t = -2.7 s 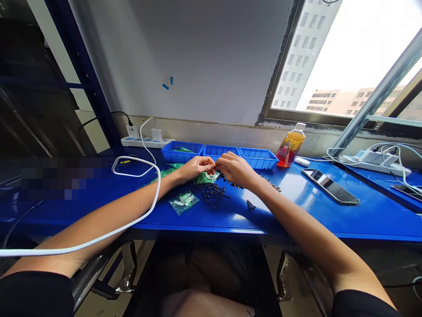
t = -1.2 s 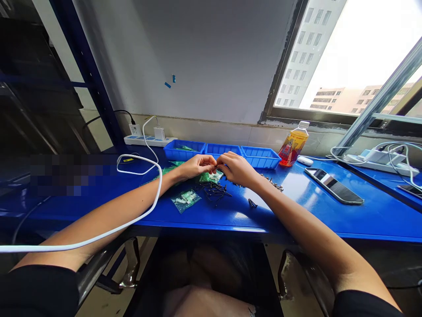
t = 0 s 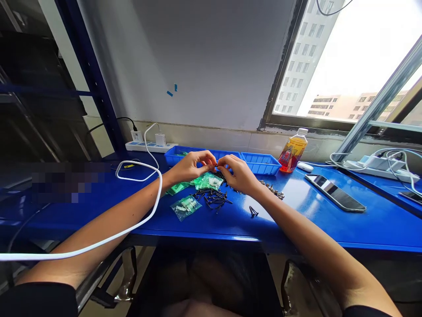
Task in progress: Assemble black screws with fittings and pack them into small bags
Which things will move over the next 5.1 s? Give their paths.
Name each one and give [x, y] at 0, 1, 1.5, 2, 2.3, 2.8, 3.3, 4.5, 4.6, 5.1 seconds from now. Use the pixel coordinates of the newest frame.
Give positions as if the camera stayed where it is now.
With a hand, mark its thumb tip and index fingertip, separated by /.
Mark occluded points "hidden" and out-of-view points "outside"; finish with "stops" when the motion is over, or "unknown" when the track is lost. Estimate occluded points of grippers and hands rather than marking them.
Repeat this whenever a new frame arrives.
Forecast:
left hand: [218, 167]/[215, 167] [215, 169]/[214, 168] [216, 170]/[212, 169] [215, 173]/[210, 171] [216, 174]/[211, 172] [216, 171]/[213, 170] [214, 169]/[214, 168] [211, 172]/[215, 173] stops

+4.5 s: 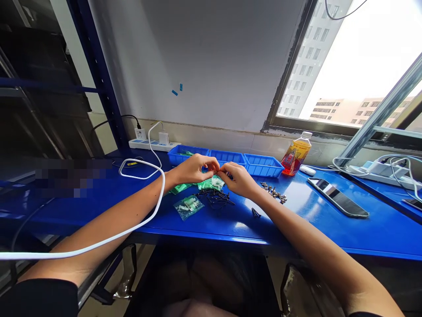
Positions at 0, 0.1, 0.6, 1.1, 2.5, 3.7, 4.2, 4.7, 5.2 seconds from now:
left hand: [214, 172]/[218, 173] [214, 172]/[218, 174] [216, 173]/[218, 174] [219, 167]/[220, 166] [220, 167]/[220, 168] [220, 165]/[219, 167] [217, 166]/[216, 170] stops

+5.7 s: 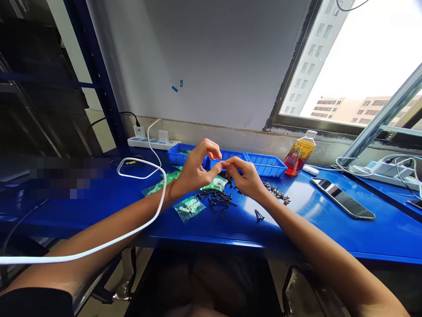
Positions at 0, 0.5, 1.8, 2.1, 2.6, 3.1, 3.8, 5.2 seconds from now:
black screw: [224, 165] [228, 165] [226, 164] [220, 166] [223, 167] [221, 166] [218, 169] [264, 152]
left hand: [221, 162]/[219, 161] [230, 166]/[228, 165] [217, 165]/[219, 165] [220, 169]/[223, 159] [222, 171]/[221, 168] [218, 166]/[217, 173] [218, 170]/[218, 175] [223, 193]/[224, 180]
right hand: [225, 164]/[222, 171] [228, 164]/[221, 169] [228, 166]/[223, 166] [223, 173]/[217, 170] [227, 167]/[224, 168] [225, 170]/[222, 168] [220, 170]/[217, 171] [265, 152]/[260, 155]

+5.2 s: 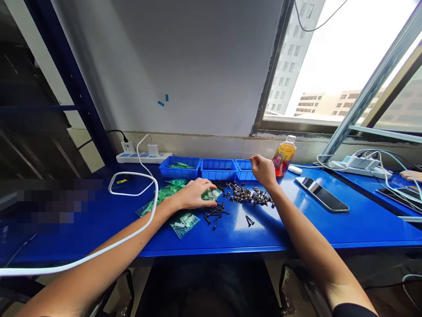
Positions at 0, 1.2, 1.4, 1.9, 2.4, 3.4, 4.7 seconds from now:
black screw: [251, 159] [237, 169] [236, 168] [227, 171] [212, 181] [215, 179] [215, 182]
left hand: [216, 203]/[216, 190] [210, 191]/[211, 194] [207, 190]/[212, 193] [210, 195]/[211, 195] [212, 179]/[212, 179] [212, 181]/[211, 181] [210, 183]/[211, 179]
right hand: [251, 159]/[247, 162] [238, 167]/[235, 170] [240, 166]/[237, 168] [228, 172]/[227, 173] [212, 184]/[209, 184] [215, 179]/[215, 182] [216, 186]/[217, 183]

